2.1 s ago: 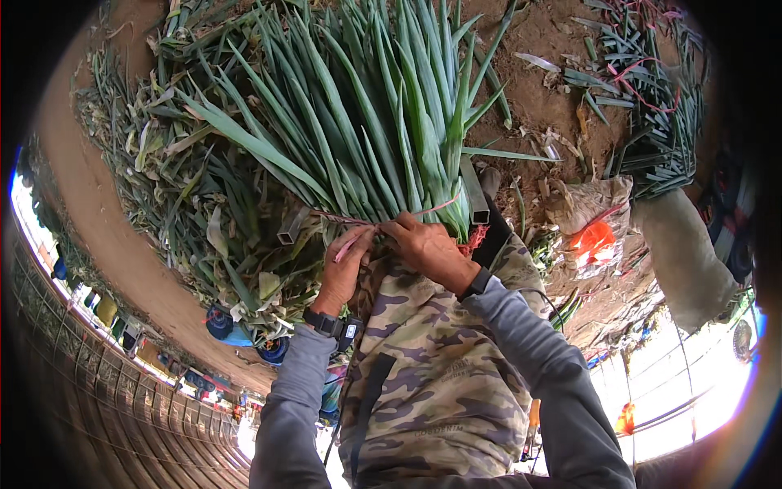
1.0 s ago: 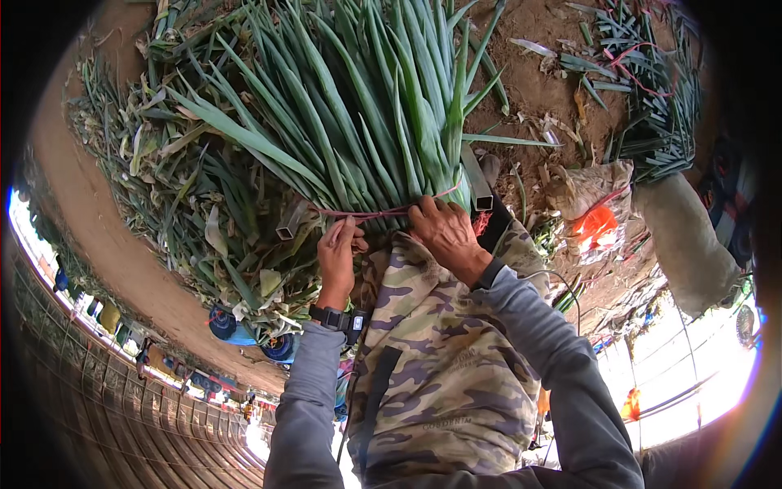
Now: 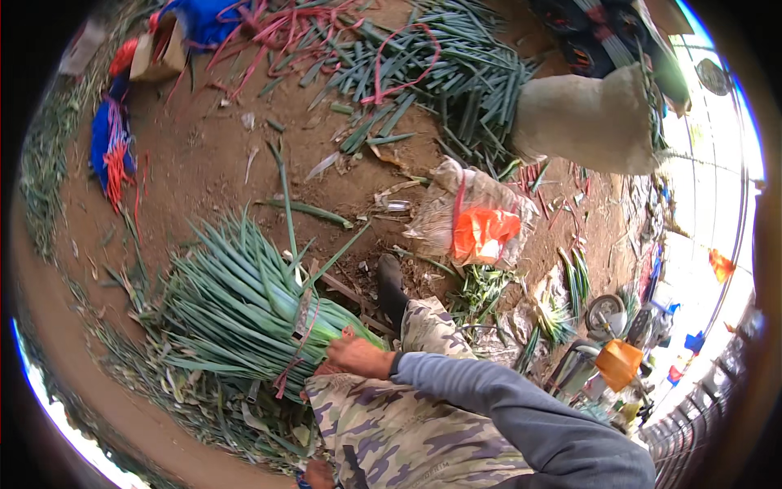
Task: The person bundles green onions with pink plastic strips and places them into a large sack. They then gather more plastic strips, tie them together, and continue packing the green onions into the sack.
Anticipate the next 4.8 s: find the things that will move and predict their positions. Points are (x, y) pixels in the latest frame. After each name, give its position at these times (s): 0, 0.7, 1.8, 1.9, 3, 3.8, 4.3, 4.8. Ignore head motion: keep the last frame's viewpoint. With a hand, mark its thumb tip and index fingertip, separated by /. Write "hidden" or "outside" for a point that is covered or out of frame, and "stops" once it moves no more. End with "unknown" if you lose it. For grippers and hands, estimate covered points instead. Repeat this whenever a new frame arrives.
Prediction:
bunch of pink plastic strips: (406, 61) (406, 61) (406, 61) (406, 61) (411, 49) (324, 80) (260, 117) (280, 81)
left hand: (301, 454)/(310, 455) (249, 440)/(252, 427) (215, 332)/(224, 325) (213, 344)/(220, 338) (344, 61)/(352, 82) (289, 76)/(300, 97) (203, 74)/(215, 73) (280, 64)/(299, 73)
right hand: (340, 360)/(333, 354) (454, 360)/(456, 350) (520, 177)/(514, 193) (529, 185)/(519, 200) (398, 60)/(396, 61) (353, 72)/(352, 69) (396, 120)/(393, 122) (339, 73)/(338, 73)

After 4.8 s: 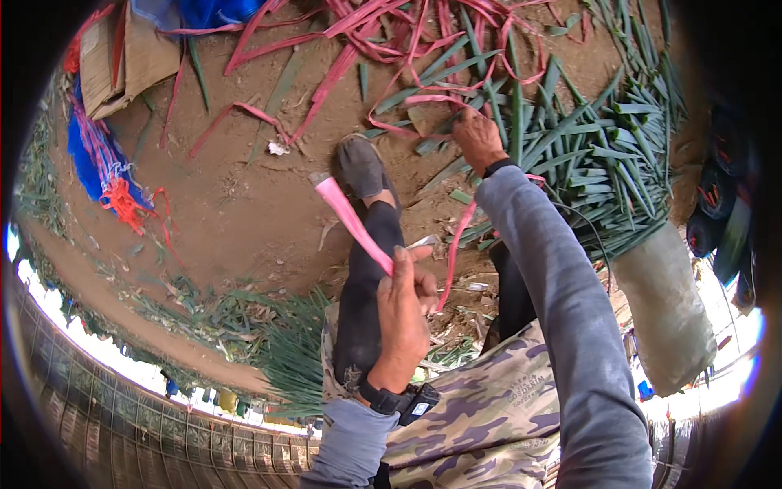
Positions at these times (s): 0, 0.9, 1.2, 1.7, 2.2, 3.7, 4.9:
bunch of pink plastic strips: (393, 263) (473, 295) (458, 294) (465, 271) (415, 228) (485, 247) (472, 272)
left hand: (400, 250)/(427, 255) (424, 241)/(447, 233) (363, 247)/(383, 244) (398, 235)/(401, 237) (394, 234)/(418, 234) (406, 232)/(420, 228) (388, 230)/(403, 220)
right hand: (464, 133)/(461, 127) (465, 228)/(448, 233) (486, 222)/(481, 228) (542, 211)/(546, 199) (447, 138)/(446, 127) (517, 88)/(515, 76) (560, 288)/(555, 278)

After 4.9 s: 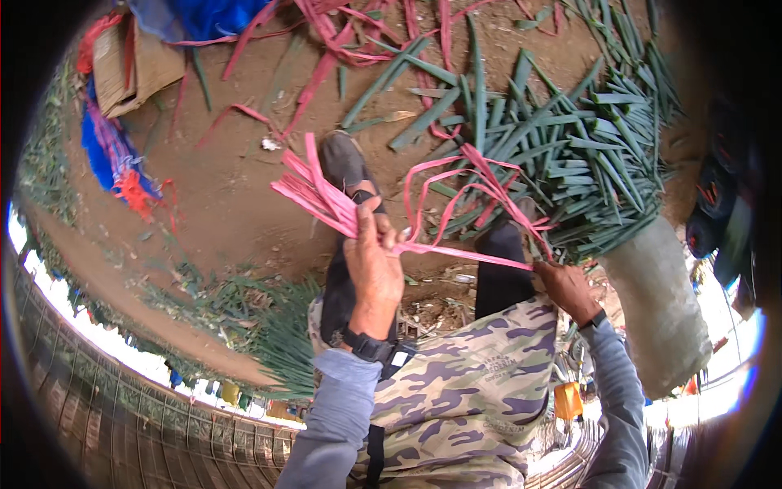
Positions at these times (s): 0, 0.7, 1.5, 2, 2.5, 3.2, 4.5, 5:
bunch of pink plastic strips: (397, 232) (378, 230) (398, 224) (361, 246) (299, 180) (326, 154) (364, 190) (338, 180)
left hand: (360, 209)/(376, 202) (375, 217)/(392, 220) (364, 202)/(386, 191) (276, 244)/(289, 238) (275, 185)/(306, 183) (327, 162)/(348, 151) (320, 185)/(330, 191) (330, 182)/(350, 169)
right hand: (542, 277)/(537, 266) (439, 150)/(440, 147) (524, 285)/(507, 267) (552, 249)/(553, 238) (467, 89)/(472, 79) (354, 29)/(326, 27) (516, 183)/(492, 168) (338, 72)/(339, 66)

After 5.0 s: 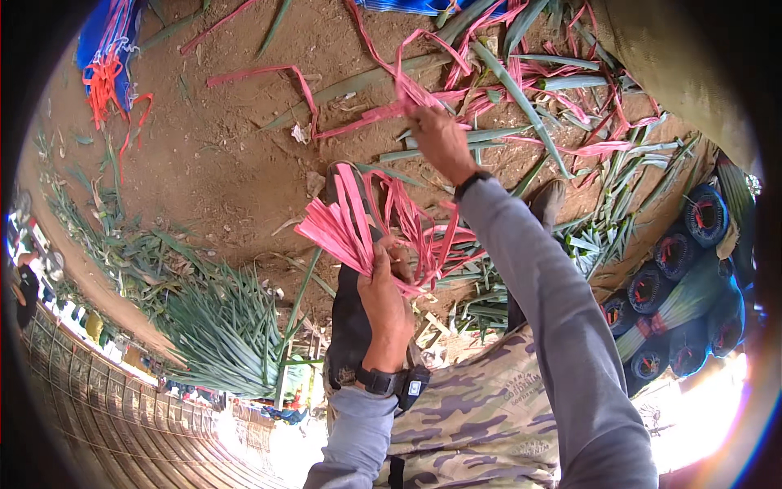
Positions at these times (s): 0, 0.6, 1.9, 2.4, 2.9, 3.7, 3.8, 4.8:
bunch of pink plastic strips: (385, 244) (391, 251) (458, 268) (444, 236) (440, 257) (452, 257) (475, 250) (441, 262)
left hand: (381, 246)/(396, 237) (368, 246)/(380, 233) (461, 286)/(461, 260) (457, 272)/(470, 284) (415, 264)/(421, 272) (445, 257)/(449, 256) (448, 258)/(452, 257) (437, 255)/(450, 246)
right hand: (418, 126)/(421, 120) (481, 296)/(471, 285) (477, 319)/(459, 307) (443, 270)/(443, 267) (479, 199)/(480, 196) (552, 153)/(554, 152) (558, 149)/(560, 148) (488, 315)/(478, 306)

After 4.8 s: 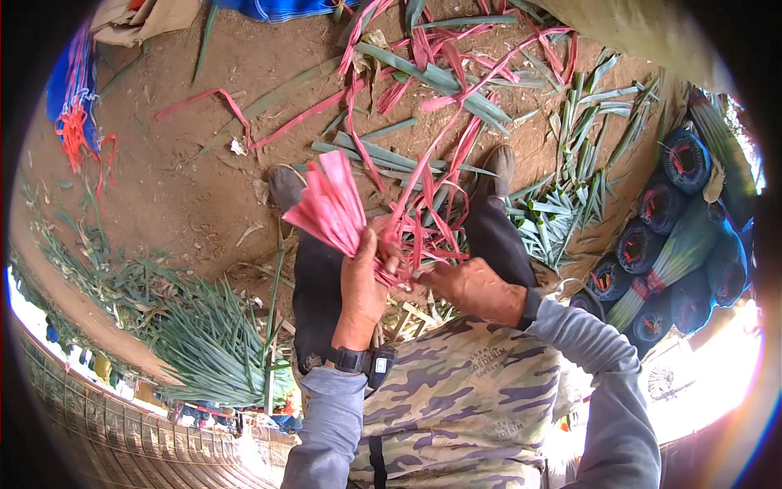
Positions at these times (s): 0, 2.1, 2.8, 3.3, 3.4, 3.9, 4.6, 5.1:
bunch of pink plastic strips: (379, 238) (361, 307) (397, 263) (403, 238) (407, 235) (411, 233) (391, 234) (386, 243)
left hand: (367, 230)/(385, 221) (321, 303)/(343, 300) (297, 241)/(309, 228) (358, 231)/(366, 225) (362, 227)/(371, 222) (378, 220)/(390, 209) (333, 222)/(347, 208) (330, 230)/(338, 229)
right hand: (442, 290)/(430, 280) (538, 212)/(544, 207) (547, 234)/(537, 217) (496, 83)/(494, 69) (469, 49)/(466, 37) (420, 179)/(417, 167) (553, 245)/(537, 232) (496, 155)/(474, 134)

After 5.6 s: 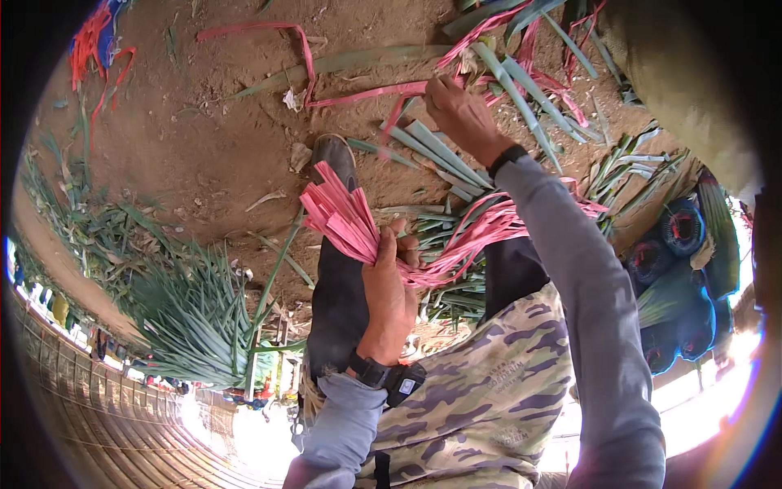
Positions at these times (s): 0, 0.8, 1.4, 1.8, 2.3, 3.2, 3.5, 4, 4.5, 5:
bunch of pink plastic strips: (434, 251) (441, 243) (475, 229) (477, 235) (470, 241) (493, 217) (492, 211) (478, 243) (440, 243) (431, 231)
left hand: (388, 231)/(403, 223) (394, 225)/(405, 236) (433, 227)/(430, 217) (437, 228)/(438, 220) (420, 219)/(435, 212) (415, 220)/(416, 206) (431, 230)/(428, 207) (437, 225)/(446, 237) (413, 226)/(414, 230) (418, 216)/(433, 219)
right hand: (431, 102)/(429, 98) (573, 242)/(571, 237) (541, 87)/(542, 63) (519, 144)/(520, 139) (490, 277)/(487, 256) (499, 130)/(492, 121) (472, 273)/(465, 258) (487, 204)/(485, 194) (513, 90)/(509, 78) (493, 138)/(500, 125)

